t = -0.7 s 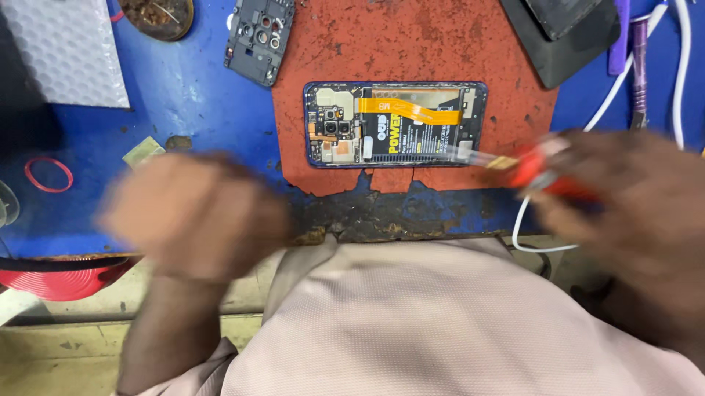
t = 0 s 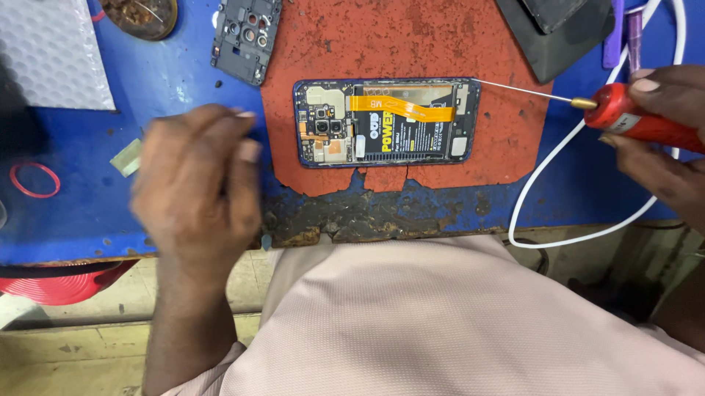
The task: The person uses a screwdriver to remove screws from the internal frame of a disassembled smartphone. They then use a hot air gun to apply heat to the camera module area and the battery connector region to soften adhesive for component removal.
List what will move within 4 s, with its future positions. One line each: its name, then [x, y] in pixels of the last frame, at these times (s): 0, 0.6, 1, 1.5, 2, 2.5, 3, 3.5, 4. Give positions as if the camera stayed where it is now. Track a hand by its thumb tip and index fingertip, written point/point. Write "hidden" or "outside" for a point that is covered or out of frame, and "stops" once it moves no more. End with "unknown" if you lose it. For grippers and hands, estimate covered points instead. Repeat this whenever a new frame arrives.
red rotary tool with thin metal rod: [624, 112] [594, 105] [570, 101] [573, 95] [589, 101] [523, 96] [569, 97] [471, 94] [464, 88]
left hand: [255, 138]/[242, 113] [331, 184]/[293, 84] [331, 182]/[293, 83] [330, 184]/[294, 85] [327, 185]/[290, 88] [329, 184]/[289, 94] [329, 187]/[291, 92] [327, 186]/[284, 91] [323, 187]/[282, 91]
right hand: [600, 140]/[615, 96] [583, 129]/[585, 80] [577, 129]/[585, 81] [575, 125]/[574, 73] [582, 127]/[582, 66] [516, 114]/[519, 66] [558, 123]/[557, 64] [486, 116]/[470, 69] [478, 113]/[462, 56]

